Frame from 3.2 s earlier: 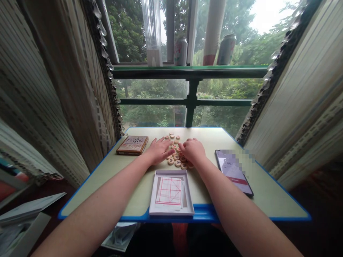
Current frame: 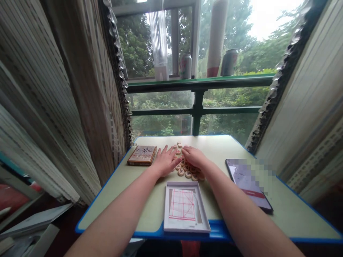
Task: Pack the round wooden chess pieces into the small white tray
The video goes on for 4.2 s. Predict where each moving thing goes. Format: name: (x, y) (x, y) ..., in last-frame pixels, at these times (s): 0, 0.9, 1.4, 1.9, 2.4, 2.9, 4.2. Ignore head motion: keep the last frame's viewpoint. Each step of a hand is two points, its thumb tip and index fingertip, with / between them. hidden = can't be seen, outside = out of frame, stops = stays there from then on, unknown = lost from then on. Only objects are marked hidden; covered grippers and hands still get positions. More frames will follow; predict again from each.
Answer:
left hand: (183, 159)/(179, 149) (180, 139)/(181, 141) (178, 141)/(179, 146) unknown
right hand: (184, 151)/(182, 149) (184, 154)/(183, 155) (183, 155)/(183, 151) (185, 153)/(184, 153) (187, 153)/(187, 155) (188, 153)/(187, 155) (187, 151)/(189, 152)

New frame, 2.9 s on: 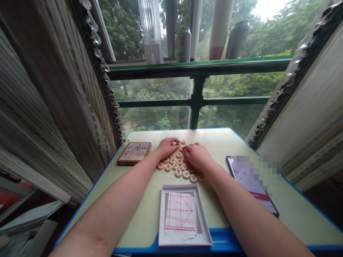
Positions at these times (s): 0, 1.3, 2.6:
left hand: (179, 145)/(180, 143) (176, 137)/(180, 141) (175, 147)/(181, 145)
right hand: (184, 149)/(184, 150) (184, 147)/(186, 148) (190, 149)/(190, 147)

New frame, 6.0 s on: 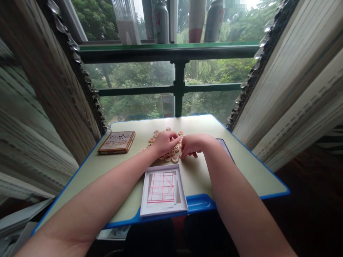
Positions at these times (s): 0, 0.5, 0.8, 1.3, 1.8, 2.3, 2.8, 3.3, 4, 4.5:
small white tray with red grid sheet: (163, 189) (163, 189) (163, 189) (163, 189) (163, 189) (163, 189) (165, 186) (154, 177) (164, 178) (164, 178)
left hand: (180, 139)/(178, 142) (163, 123)/(166, 121) (165, 124)/(167, 122) (158, 118)/(167, 124) (132, 113)/(140, 122) (147, 137)/(145, 143) (144, 150)/(143, 149) (150, 142)/(151, 138) (146, 143)/(153, 141) (145, 142)/(149, 137)
right hand: (183, 160)/(187, 157) (186, 157)/(184, 156) (187, 161)/(184, 158) (184, 147)/(185, 147) (168, 139)/(171, 142) (166, 164)/(161, 158) (166, 164)/(162, 161) (165, 158)/(163, 157) (168, 158)/(165, 158) (167, 158)/(164, 158)

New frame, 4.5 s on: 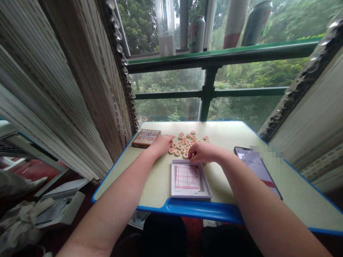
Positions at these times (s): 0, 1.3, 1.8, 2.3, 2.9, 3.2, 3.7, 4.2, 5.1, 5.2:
round wooden chess piece with red character: (171, 151) (176, 163) stops
left hand: (171, 142)/(175, 139) (177, 167)/(178, 159) (176, 162)/(177, 159) (174, 161)/(169, 163) (175, 162)/(172, 163) (175, 162)/(172, 163) (173, 164)/(172, 163) (172, 164)/(171, 163) (177, 134)/(180, 136) (176, 133)/(179, 137)
right hand: (193, 161)/(190, 161) (193, 163)/(189, 160) (192, 161)/(187, 159) (180, 166)/(176, 165) (176, 166)/(179, 167) (176, 165)/(178, 166) (176, 166)/(178, 165) (177, 161)/(177, 162) (197, 143)/(197, 145) (196, 144)/(197, 146)

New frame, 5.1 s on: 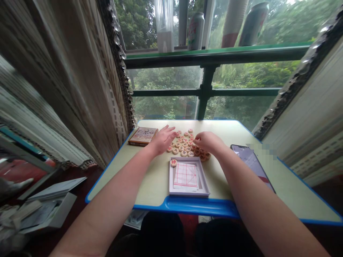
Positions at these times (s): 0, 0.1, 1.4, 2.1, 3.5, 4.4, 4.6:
left hand: (176, 132)/(178, 134) (175, 130)/(178, 135) (173, 146)/(167, 148) (171, 148)/(169, 149) (175, 142)/(175, 145) (182, 142)/(180, 131) (183, 141)/(180, 132)
right hand: (196, 141)/(195, 143) (194, 142)/(195, 144) (200, 133)/(197, 133) (201, 140)/(197, 138) (216, 135)/(209, 128) (205, 134)/(205, 133) (201, 131)/(199, 129)

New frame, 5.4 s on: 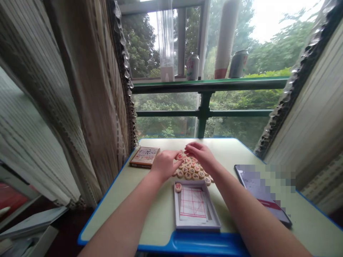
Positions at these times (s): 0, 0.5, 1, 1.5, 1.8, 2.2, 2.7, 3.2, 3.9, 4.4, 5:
round wooden chess piece with red character: (178, 156) (178, 160) (175, 158) (163, 152) (163, 157) (174, 159) (184, 186) (183, 190) (183, 191) (181, 186) hidden
left hand: (183, 160)/(179, 157) (183, 163)/(175, 164) (180, 160)/(172, 162) (168, 154)/(161, 156) (166, 159)/(164, 159) (178, 162)/(171, 161) (180, 191)/(180, 185) (178, 191)/(178, 188) (178, 191)/(178, 191) (177, 187)/(175, 182) (175, 183)/(173, 180)
right hand: (186, 146)/(184, 148) (187, 155)/(185, 156) (188, 157)/(187, 156) (170, 178)/(167, 176) (170, 173)/(167, 172) (176, 157)/(176, 158) (186, 185)/(185, 185) (186, 188)/(185, 189) (184, 192)/(188, 190) (182, 189)/(185, 185) (179, 192)/(178, 188)

